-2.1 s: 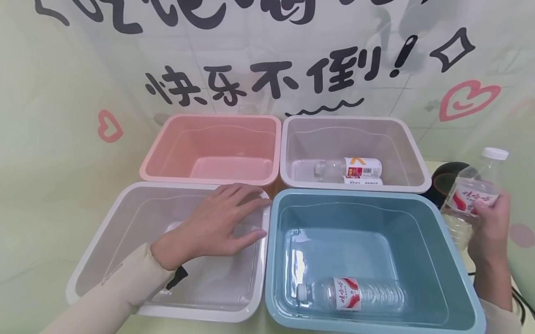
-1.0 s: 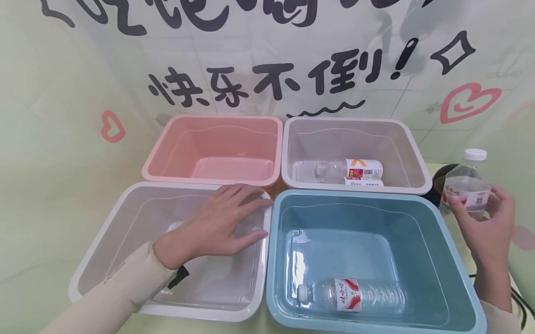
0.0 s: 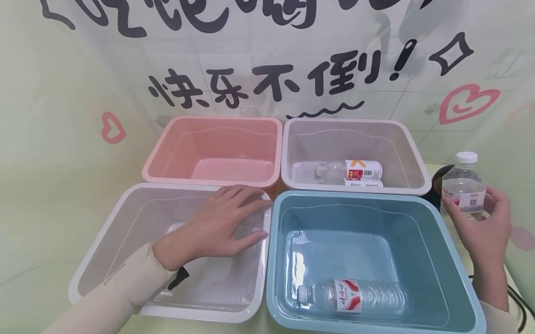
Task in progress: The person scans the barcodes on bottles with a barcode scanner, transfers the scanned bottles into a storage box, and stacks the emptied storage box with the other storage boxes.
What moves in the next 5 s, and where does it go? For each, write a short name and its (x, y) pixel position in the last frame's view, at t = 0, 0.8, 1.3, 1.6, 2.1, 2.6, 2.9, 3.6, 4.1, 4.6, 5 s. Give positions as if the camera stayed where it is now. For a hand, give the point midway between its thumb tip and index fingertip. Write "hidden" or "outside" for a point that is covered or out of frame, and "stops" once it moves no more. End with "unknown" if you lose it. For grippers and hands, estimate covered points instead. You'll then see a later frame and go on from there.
clear water bottle with red and white label: (463, 194) (463, 194) (470, 188) (470, 177) (457, 161) (427, 146) (412, 139) (362, 125) (317, 121) (274, 112) (255, 114)
right hand: (457, 193) (456, 193) (464, 184) (461, 173) (450, 156) (419, 146) (405, 140) (355, 125) (313, 122) (270, 114) (249, 115)

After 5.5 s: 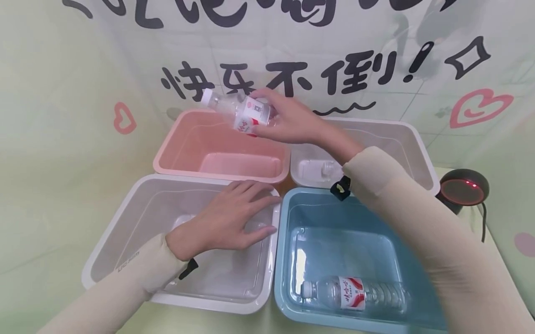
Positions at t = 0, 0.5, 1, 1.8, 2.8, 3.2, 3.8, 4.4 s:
clear water bottle with red and white label: (247, 112) (231, 117) (222, 136) hidden hidden hidden hidden hidden
right hand: (243, 116) (227, 120) (228, 122) (268, 165) (297, 210) (302, 228) (306, 257) (312, 275)

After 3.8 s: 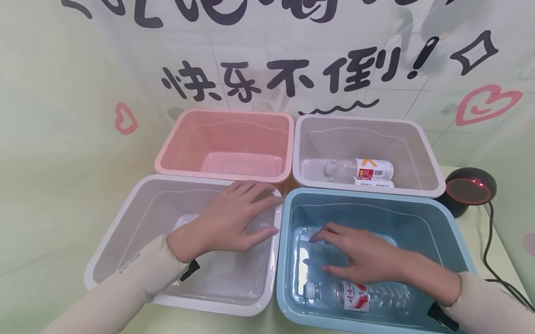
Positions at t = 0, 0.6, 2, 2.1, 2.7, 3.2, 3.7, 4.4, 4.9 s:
clear water bottle with red and white label: (359, 295) (359, 295) (354, 287) (353, 284) (351, 268) (357, 253) (370, 245) (399, 225) (426, 215)
right hand: (309, 257) (315, 276) (330, 289) (329, 287) (327, 271) (332, 255) (346, 247) (380, 229) (408, 216)

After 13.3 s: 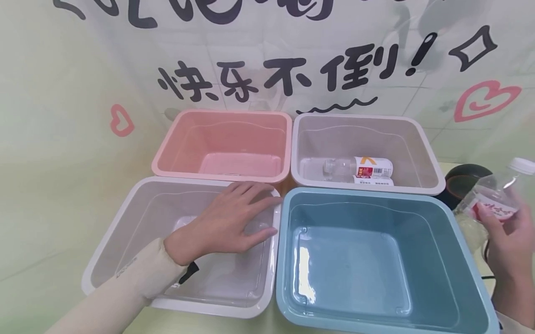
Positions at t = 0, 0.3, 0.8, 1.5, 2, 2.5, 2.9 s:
right hand: (476, 195) (478, 197) (483, 197) (482, 196) (488, 195) (480, 198) (471, 199)

